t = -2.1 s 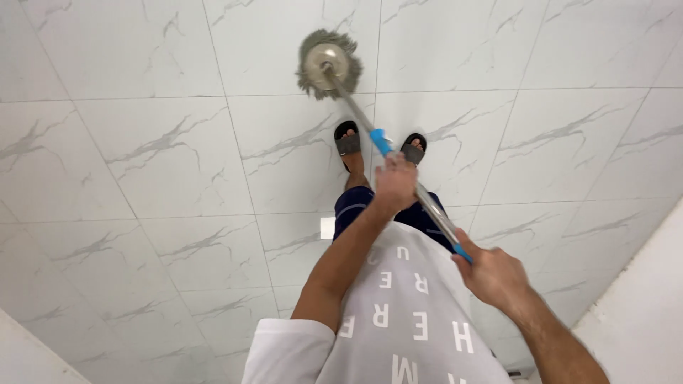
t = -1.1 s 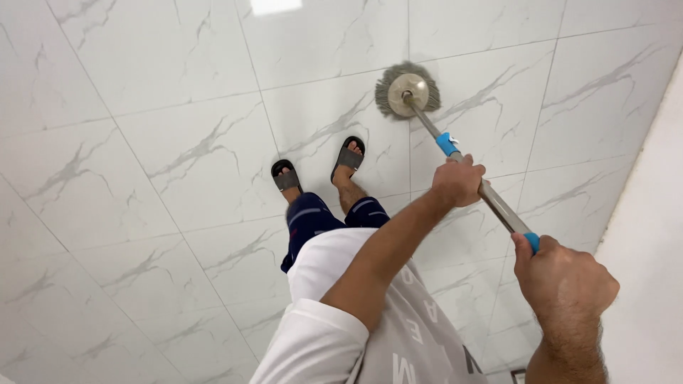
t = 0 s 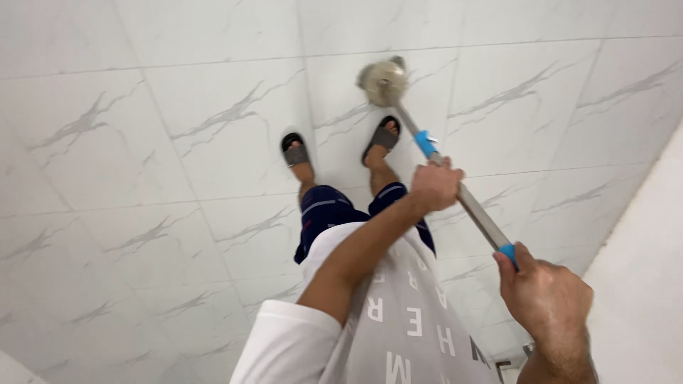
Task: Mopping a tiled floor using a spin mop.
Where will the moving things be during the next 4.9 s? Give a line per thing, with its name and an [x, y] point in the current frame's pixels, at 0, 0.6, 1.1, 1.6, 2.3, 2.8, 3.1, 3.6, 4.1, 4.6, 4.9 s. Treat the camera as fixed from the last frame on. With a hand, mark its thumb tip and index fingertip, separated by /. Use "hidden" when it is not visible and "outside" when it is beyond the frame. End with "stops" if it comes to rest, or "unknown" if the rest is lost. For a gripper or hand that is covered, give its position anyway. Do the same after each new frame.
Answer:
spin mop with metal and blue handle: [426, 143] [262, 159] [275, 180] [297, 197] [398, 215] [493, 228] [400, 239] [233, 241] [310, 262] [258, 262] [438, 269]
left hand: [454, 189]/[454, 182] [321, 189]/[317, 184] [328, 221]/[320, 210] [335, 209]/[324, 195] [416, 239]/[417, 226] [516, 258]/[506, 245] [431, 267]/[425, 257] [284, 258]/[278, 245] [350, 286]/[345, 278] [294, 258]/[279, 249] [468, 288]/[459, 275]
right hand: [500, 254]/[521, 256] [326, 249]/[350, 240] [321, 281]/[336, 270] [370, 256]/[381, 261] [468, 280]/[473, 279] [545, 333]/[559, 326] [452, 347]/[466, 336] [294, 307]/[308, 303] [338, 372]/[351, 357] [316, 310]/[323, 305] [501, 364]/[511, 355]

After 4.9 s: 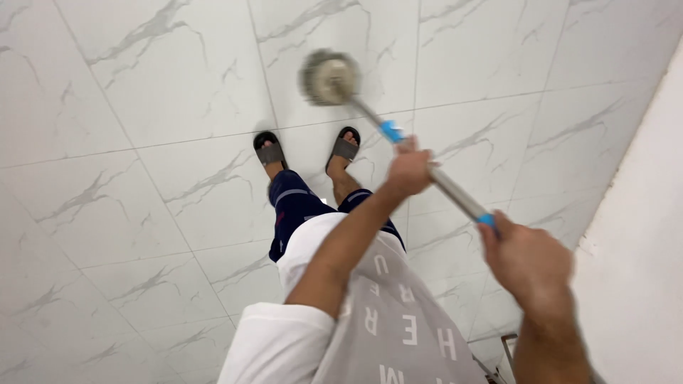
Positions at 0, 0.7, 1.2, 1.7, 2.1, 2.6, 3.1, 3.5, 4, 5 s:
spin mop with metal and blue handle: [392, 132] [286, 152] [438, 159] [129, 205] [235, 204] [167, 219] [351, 211] [434, 219] [341, 224] [188, 264]
left hand: [439, 169]/[428, 159] [325, 166]/[317, 162] [460, 205]/[462, 192] [193, 210]/[185, 202] [299, 230]/[293, 219] [227, 228]/[217, 215] [390, 230]/[382, 213] [465, 249]/[452, 241] [378, 238]/[371, 228] [240, 262]/[237, 260]
right hand: [480, 228]/[496, 220] [371, 203]/[379, 199] [474, 265]/[489, 257] [186, 263]/[196, 250] [261, 314]/[284, 299] [220, 291]/[228, 279] [432, 289]/[436, 275] [487, 322]/[499, 309] [417, 289]/[421, 276] [248, 325]/[258, 312]

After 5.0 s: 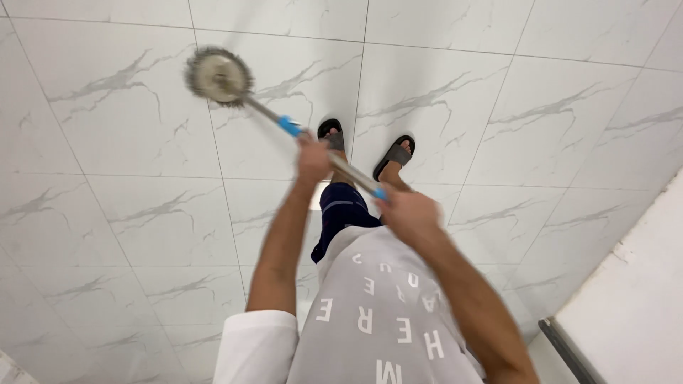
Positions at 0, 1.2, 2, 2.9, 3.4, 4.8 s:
spin mop with metal and blue handle: [289, 127] [474, 189] [436, 199] [304, 230] [410, 258] [484, 277]
left hand: [332, 154]/[328, 152] [499, 219]/[492, 204] [445, 218]/[440, 209] [335, 240]/[331, 230] [438, 295]/[440, 281] [494, 296]/[488, 289]
right hand: [377, 201]/[384, 192] [569, 274]/[567, 262] [509, 263]/[509, 254] [368, 295]/[373, 288] [454, 364]/[473, 356] [543, 361]/[547, 348]

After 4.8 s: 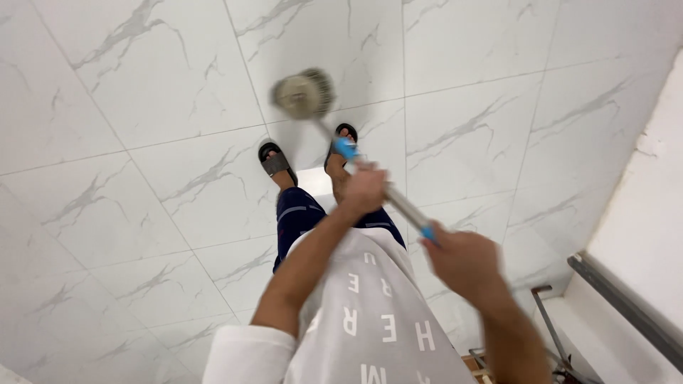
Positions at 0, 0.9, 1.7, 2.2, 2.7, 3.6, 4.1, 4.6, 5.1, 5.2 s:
spin mop with metal and blue handle: [345, 149] [293, 192] [240, 228] [126, 235] [366, 236] [374, 252] [283, 286] [199, 290] [202, 308] [169, 309]
left hand: [391, 185]/[385, 179] [338, 234]/[342, 222] [289, 263]/[289, 248] [190, 235]/[185, 233] [413, 257]/[398, 250] [416, 270]/[405, 261] [324, 307]/[324, 296] [260, 288]/[256, 284] [254, 325]/[252, 316] [223, 306]/[222, 305]
right hand: [423, 241]/[431, 222] [346, 305]/[365, 290] [256, 341]/[280, 329] [175, 293]/[189, 280] [435, 325]/[446, 314] [441, 340]/[449, 325] [330, 378]/[342, 362] [243, 365]/[254, 347] outside/[250, 372] [209, 370]/[215, 358]

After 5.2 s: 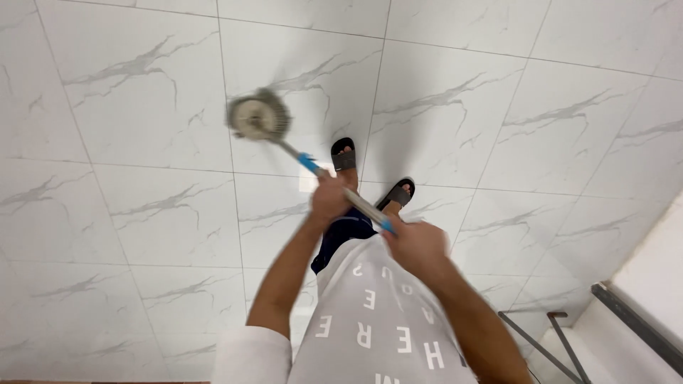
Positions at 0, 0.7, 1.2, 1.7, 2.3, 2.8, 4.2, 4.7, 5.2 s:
spin mop with metal and blue handle: [308, 163] [422, 170] [343, 171] [595, 236] [488, 227] [519, 255] [296, 236] [423, 255] [387, 245]
left hand: [354, 191]/[348, 192] [458, 217]/[450, 206] [364, 192]/[349, 177] [619, 274]/[604, 260] [506, 258]/[497, 246] [531, 295]/[531, 283] [341, 261]/[336, 249] [450, 289]/[440, 279] [398, 261]/[389, 250]
right hand: [384, 233]/[388, 222] [495, 281]/[506, 264] [416, 229]/[418, 220] [675, 335]/outside [567, 303]/[565, 291] [583, 362]/[592, 354] [363, 298]/[370, 293] [468, 360]/[479, 348] [449, 304]/[447, 291]

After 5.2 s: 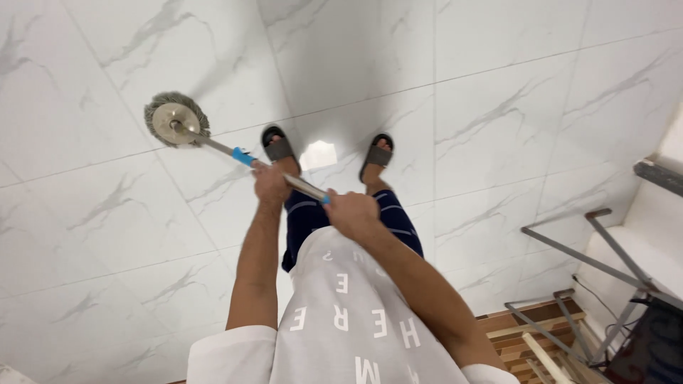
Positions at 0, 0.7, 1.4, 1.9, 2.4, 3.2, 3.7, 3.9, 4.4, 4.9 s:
spin mop with metal and blue handle: [243, 157] [441, 168] [477, 191] [205, 248] [316, 251] [284, 256] [475, 265] [405, 268] [457, 274] [265, 308]
left hand: [293, 181]/[278, 170] [478, 193]/[462, 194] [503, 236]/[501, 220] [254, 247]/[246, 242] [356, 280]/[353, 267] [323, 252]/[311, 246] [513, 285]/[494, 272] [436, 275]/[425, 274] [490, 292]/[479, 279] [305, 304]/[298, 301]
right hand: [330, 208]/[332, 193] [534, 249]/[537, 232] [549, 302]/[564, 291] [267, 295]/[276, 285] [349, 362]/[367, 348] [356, 304]/[359, 292] [534, 352]/[549, 351] [472, 330]/[479, 324] [514, 370]/[531, 372] [319, 366]/[330, 362]

